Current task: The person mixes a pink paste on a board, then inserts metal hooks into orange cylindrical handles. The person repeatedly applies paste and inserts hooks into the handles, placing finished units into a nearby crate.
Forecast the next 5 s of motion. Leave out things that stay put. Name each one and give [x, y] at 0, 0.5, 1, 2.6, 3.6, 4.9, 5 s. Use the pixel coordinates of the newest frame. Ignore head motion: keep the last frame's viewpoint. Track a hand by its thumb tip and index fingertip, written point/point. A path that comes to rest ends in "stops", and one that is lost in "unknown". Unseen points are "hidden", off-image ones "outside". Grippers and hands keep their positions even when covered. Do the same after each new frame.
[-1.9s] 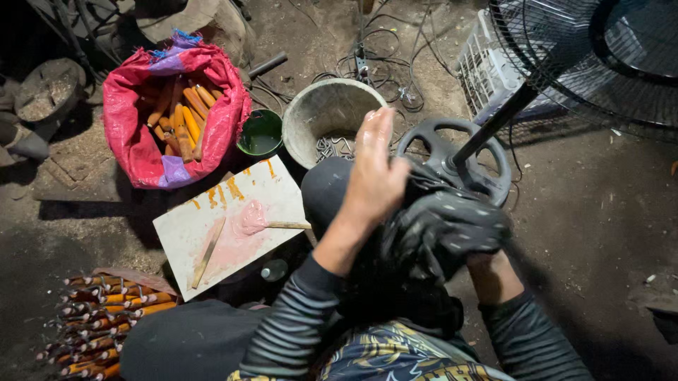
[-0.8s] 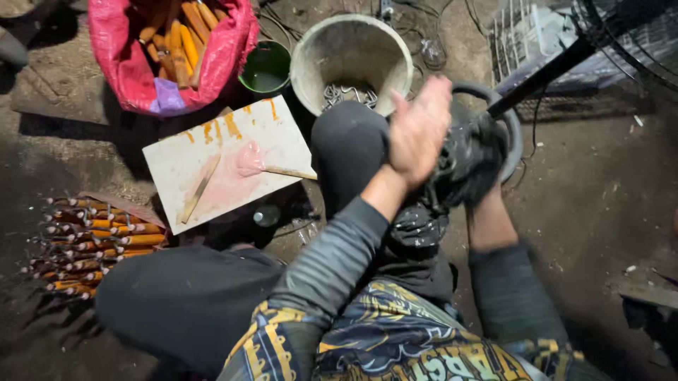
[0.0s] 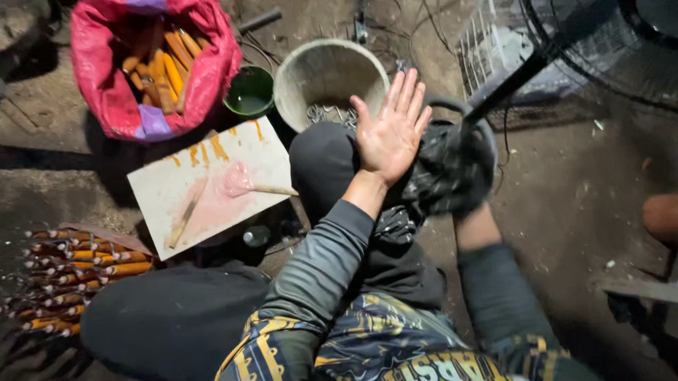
dark stained rag: [447, 169] [432, 187] [346, 214] stops
orange wooden handle: hidden hidden hidden [84, 12] [173, 215] [163, 198] [153, 183]
bent metal hook: hidden hidden hidden hidden hidden [271, 79] [259, 111]
left hand: [354, 101]/[405, 77] [456, 109]/[475, 104] [183, 79]/[206, 59] [66, 19]/[46, 6] [180, 196]/[171, 198] [170, 196]/[174, 199] [162, 185]/[161, 189]
right hand: [434, 130]/[429, 126] [414, 126]/[417, 122] [402, 120]/[405, 114] [358, 136]/[358, 119] [338, 95]/[350, 91] [271, 75]/[274, 81] [267, 107]/[271, 109]

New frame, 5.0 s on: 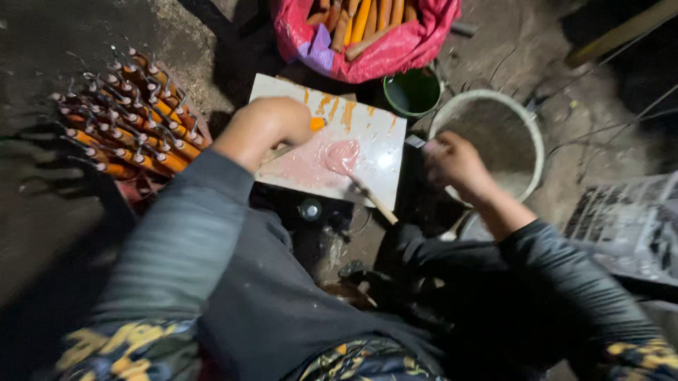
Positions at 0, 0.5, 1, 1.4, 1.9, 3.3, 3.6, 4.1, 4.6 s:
orange wooden handle: [291, 130] [296, 127] [288, 130] [282, 131] [289, 121] [322, 111] [331, 113] [329, 134] [343, 146]
bent metal hook: [422, 145] [359, 164] [354, 176] [361, 170] [367, 166] [416, 105] [411, 114] [411, 132] [399, 153]
left hand: [299, 140]/[291, 139] [296, 131]/[298, 131] [290, 132]/[290, 133] [292, 133]/[284, 131] [309, 128]/[293, 107] [344, 122]/[333, 102] [355, 128]/[346, 108] [358, 150]/[352, 122] [372, 168]/[368, 145]
right hand: [433, 150]/[432, 151] [361, 165]/[364, 161] [367, 174]/[368, 171] [368, 182]/[365, 185] [378, 175]/[382, 172] [427, 133]/[423, 142] [422, 139]/[417, 148] [418, 157]/[423, 157] [403, 178]/[404, 168]

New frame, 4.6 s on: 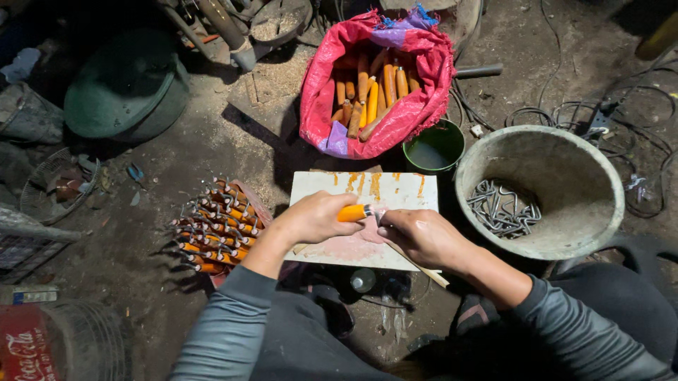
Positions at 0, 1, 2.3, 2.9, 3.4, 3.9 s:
orange wooden handle: [331, 218] [320, 227] [300, 196] [303, 206] stops
bent metal hook: [379, 214] [379, 216] [390, 191] [394, 227] [387, 219] [392, 221]
left hand: [359, 231]/[355, 212] [347, 241]/[344, 230] [318, 190]/[303, 172] [319, 209]/[315, 184] stops
right hand: [387, 236]/[388, 226] [395, 234]/[405, 230] [402, 207]/[401, 220] [401, 236]/[407, 247] [393, 226]/[397, 240] [400, 225]/[402, 237]

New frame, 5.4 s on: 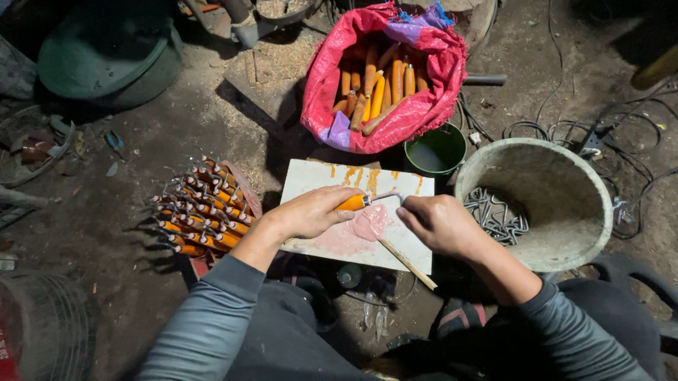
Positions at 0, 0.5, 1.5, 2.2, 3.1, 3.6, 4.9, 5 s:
orange wooden handle: [333, 211] [339, 218] [339, 227] [318, 208] [356, 207] [354, 215] [348, 189] [348, 189]
bent metal hook: [392, 194] [391, 217] [387, 224] [406, 187] [376, 183] [371, 190] [401, 179] [401, 179]
left hand: [353, 217]/[361, 193] [370, 233]/[364, 208] [363, 210]/[378, 223] [345, 217]/[347, 203] [379, 215]/[385, 196] [378, 214]/[382, 199] [376, 196]/[364, 177] [376, 195]/[364, 177]
right hand: [400, 214]/[410, 215] [403, 236]/[406, 226] [404, 246]/[401, 233] [419, 209]/[429, 222] [396, 204]/[392, 221] [384, 211]/[386, 228] [412, 202]/[410, 222] [411, 202]/[410, 222]

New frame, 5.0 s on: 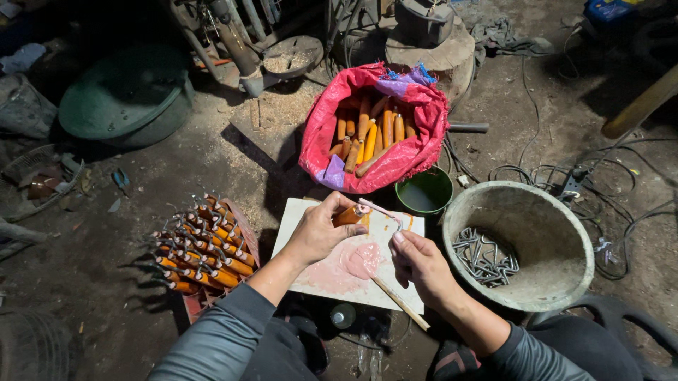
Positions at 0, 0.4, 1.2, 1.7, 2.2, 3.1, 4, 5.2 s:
orange wooden handle: [341, 222] [333, 222] [336, 240] [317, 234] [323, 258] [322, 268] [326, 272] [370, 242]
bent metal hook: [390, 214] [387, 220] [387, 217] [390, 225] [376, 251] [373, 261] [369, 264] [352, 178]
left hand: [366, 229]/[356, 212] [362, 227]/[349, 210] [362, 227]/[355, 217] [346, 241]/[343, 222] [349, 257]/[351, 257] [347, 268]/[353, 274] [350, 266]/[359, 276] [363, 221]/[345, 168]
right hand: [399, 235]/[399, 254] [399, 238]/[403, 259] [390, 243]/[385, 258] [400, 243]/[410, 264] [386, 267]/[400, 266] [403, 275]/[386, 256] [389, 274]/[372, 258] [368, 233]/[365, 233]

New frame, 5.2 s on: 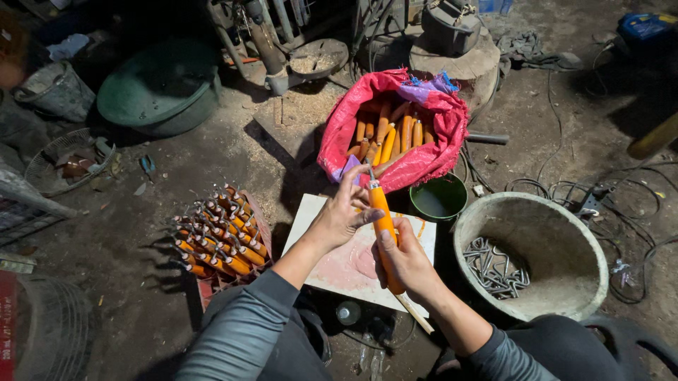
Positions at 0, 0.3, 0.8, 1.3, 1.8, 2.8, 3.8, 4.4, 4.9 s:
orange wooden handle: [386, 238] [379, 242] [371, 247] [368, 244] [368, 240] [329, 211] [364, 275] [368, 274] [366, 269]
bent metal hook: [372, 175] [359, 186] [357, 192] [354, 190] [348, 176] [326, 178] [366, 249] [373, 249] [369, 243]
left hand: [380, 216]/[365, 166] [384, 215]/[374, 186] [382, 231]/[371, 194] [381, 223]/[369, 183] [304, 175]/[294, 163] [351, 202]/[331, 172] [386, 277]/[370, 247] [392, 279]/[375, 244] [385, 273]/[372, 240]
right hand: [384, 229]/[380, 229] [386, 233]/[370, 236] [384, 240]/[363, 248] [382, 232]/[359, 237] [351, 242]/[357, 240] [434, 209]/[437, 211] [387, 271]/[372, 262] [392, 277]/[378, 263] [386, 280]/[376, 258]

